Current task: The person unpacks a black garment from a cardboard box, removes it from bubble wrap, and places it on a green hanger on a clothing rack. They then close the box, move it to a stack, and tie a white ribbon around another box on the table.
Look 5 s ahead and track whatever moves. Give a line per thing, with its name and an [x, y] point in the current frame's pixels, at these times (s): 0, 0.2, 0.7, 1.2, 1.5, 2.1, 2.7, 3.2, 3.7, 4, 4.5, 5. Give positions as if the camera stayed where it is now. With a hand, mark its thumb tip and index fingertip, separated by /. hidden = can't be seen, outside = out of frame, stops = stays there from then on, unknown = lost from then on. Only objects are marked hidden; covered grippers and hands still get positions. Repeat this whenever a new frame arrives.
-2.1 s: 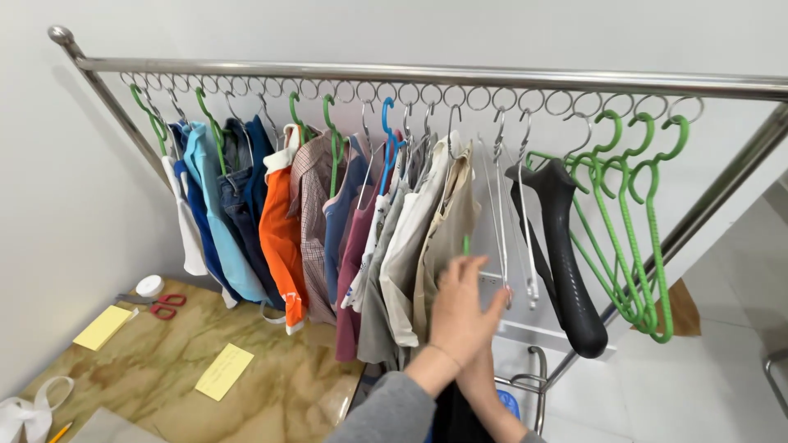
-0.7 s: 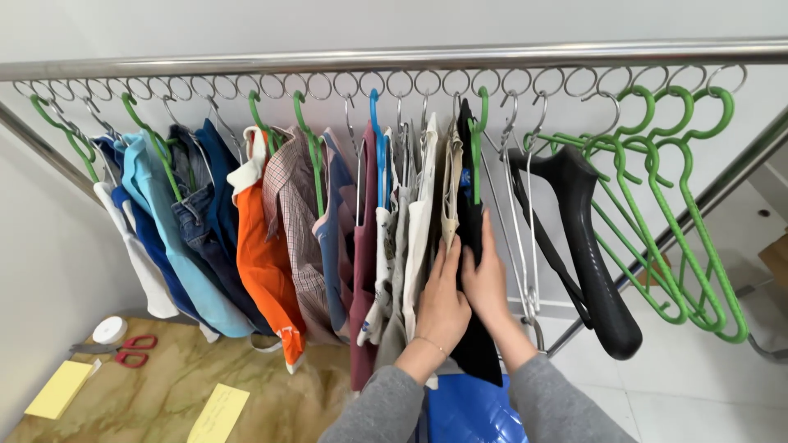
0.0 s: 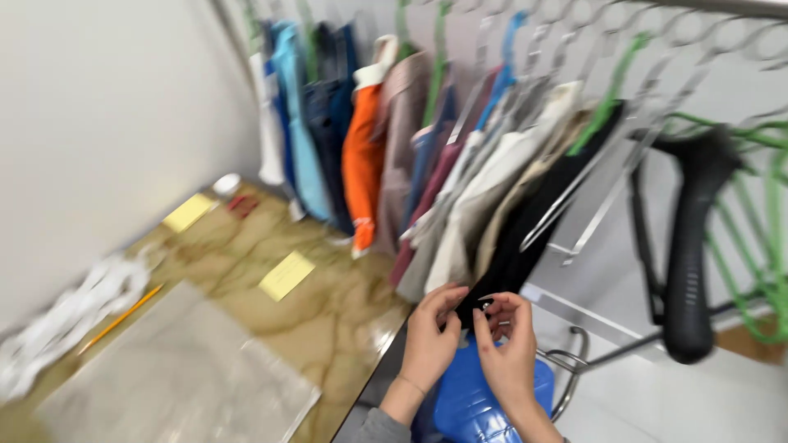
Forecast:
left hand: [450, 316]/[467, 292] [367, 348]/[378, 316] outside outside outside outside outside outside outside outside unknown
right hand: [480, 312]/[493, 300] [416, 332]/[427, 317] outside outside outside outside outside outside outside outside outside outside

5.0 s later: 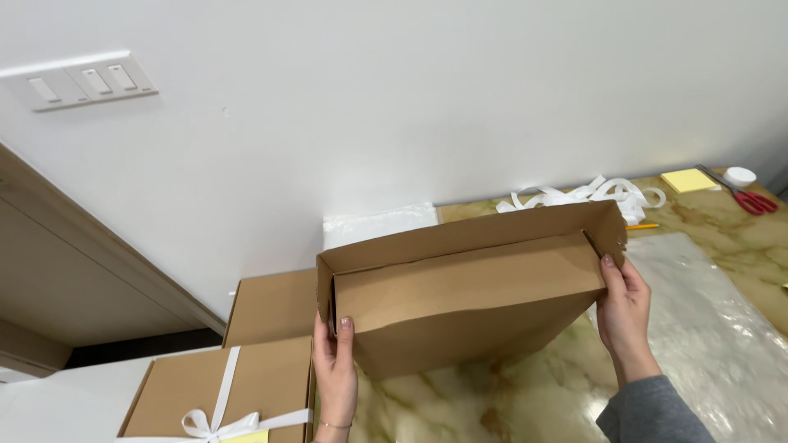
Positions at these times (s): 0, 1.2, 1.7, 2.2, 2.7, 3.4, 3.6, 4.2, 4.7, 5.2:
plain cardboard box: [468, 293] [462, 300] [490, 388] [459, 380] [450, 361] [449, 346] [368, 387] outside outside outside
left hand: [344, 324]/[327, 304] [340, 309]/[343, 288] [342, 428]/[327, 379] outside/[335, 418] [353, 426]/[350, 411] outside outside outside outside outside
right hand: [606, 258]/[596, 251] [591, 258]/[587, 242] [650, 400]/[637, 361] [604, 428]/[593, 417] [563, 414]/[567, 412] [627, 432]/[602, 410] outside/[565, 426] outside outside [106, 365]/[115, 360]

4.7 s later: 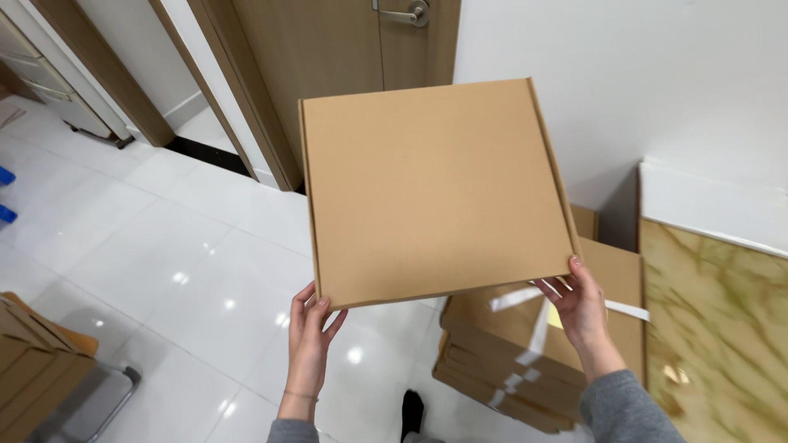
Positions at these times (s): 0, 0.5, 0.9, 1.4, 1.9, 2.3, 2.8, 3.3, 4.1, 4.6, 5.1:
plain cardboard box: [433, 193] [428, 116] [451, 129] [523, 126] [540, 183] [542, 213] [545, 232] [555, 203] stops
left hand: [322, 300]/[321, 285] [328, 184]/[330, 167] [361, 125]/[371, 130] [451, 125]/[454, 123] [495, 162]/[491, 166] [497, 192]/[499, 194] [499, 209]/[502, 212] [556, 149]/[560, 147] [615, 149]/[638, 156] [623, 232]/[642, 242] [685, 309]/[708, 312]
right hand: [571, 261]/[568, 265] [535, 181]/[534, 181] [554, 180]/[553, 177] [601, 183]/[623, 190] [630, 194]/[632, 202] [651, 209]/[648, 217] [648, 213]/[647, 220] [626, 192]/[627, 200] [611, 229]/[625, 239] [614, 424]/[630, 417] outside

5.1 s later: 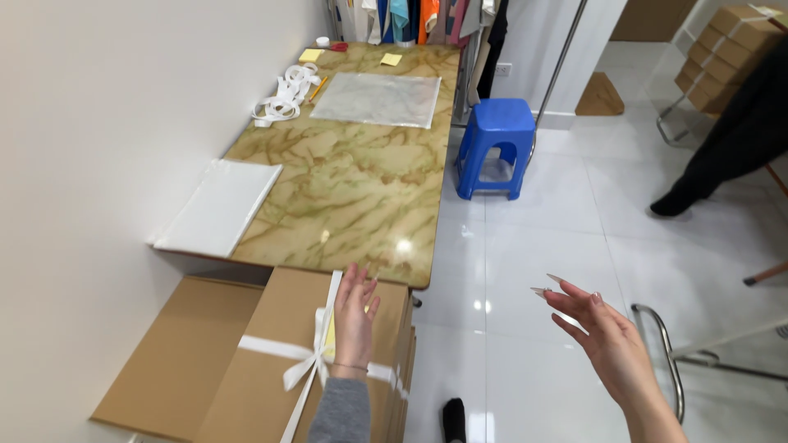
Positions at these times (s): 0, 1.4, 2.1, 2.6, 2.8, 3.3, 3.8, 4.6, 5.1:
left hand: [360, 284]/[353, 264] [392, 113]/[375, 118] [331, 82]/[320, 88] [311, 82]/[302, 91] [317, 77]/[309, 85] [323, 71]/[313, 81] [333, 70]/[319, 81] [519, 173]/[501, 193] [567, 257]/[550, 280]
right hand: [594, 294]/[558, 284] [504, 52]/[490, 57] [426, 12]/[415, 23] [367, 29]/[355, 35] [359, 31]/[348, 39] [354, 24]/[343, 32] [335, 31]/[324, 35] [381, 112]/[373, 125] [385, 205]/[385, 220]

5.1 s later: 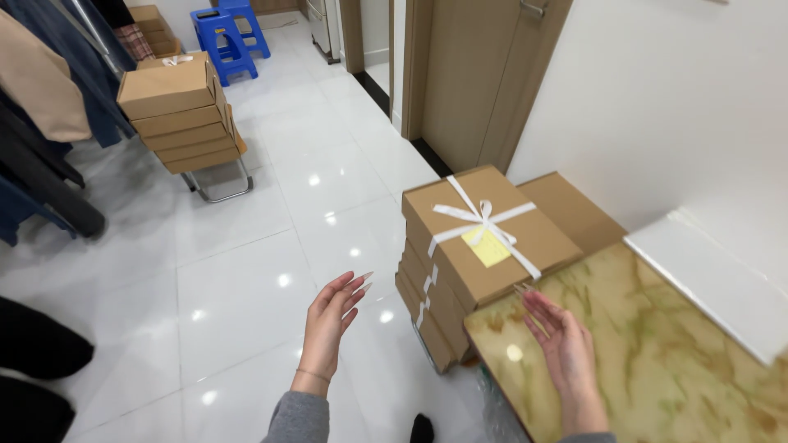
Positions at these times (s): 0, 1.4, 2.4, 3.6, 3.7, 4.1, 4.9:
cardboard box with white ribbon: [485, 231] [485, 231] [488, 221] [576, 306] [598, 333] [654, 428] [731, 436]
left hand: [348, 288]/[354, 275] [439, 150]/[443, 153] [453, 162]/[451, 178] [513, 211]/[512, 222] [527, 231]/[527, 240] [571, 307]/[569, 318] [665, 325]/[639, 321]
right hand: [555, 311]/[536, 299] [543, 208]/[552, 211] [537, 263]/[547, 273] [587, 406]/[603, 412] outside outside outside

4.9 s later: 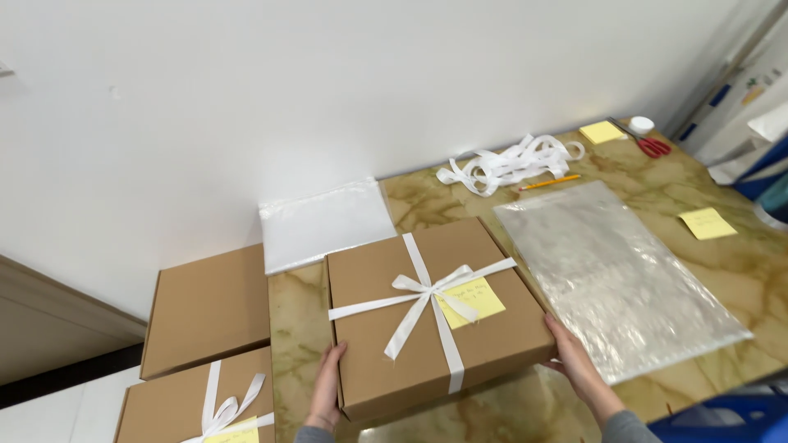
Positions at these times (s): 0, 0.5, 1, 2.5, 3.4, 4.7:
cardboard box with white ribbon: [433, 310] [436, 303] [423, 277] stops
yellow handwritten sticky note: [470, 302] [470, 302] [464, 314] [622, 323] [628, 303] [638, 294]
left hand: [343, 344]/[334, 342] [352, 345]/[344, 338] [454, 330]/[456, 317] [648, 248]/[636, 246] [676, 214]/[669, 219] [676, 226]/[674, 223]
right hand: [549, 316]/[544, 316] [541, 304]/[541, 290] [488, 285]/[493, 282] [711, 263]/[714, 251] [704, 225]/[710, 226] [727, 219]/[727, 205]

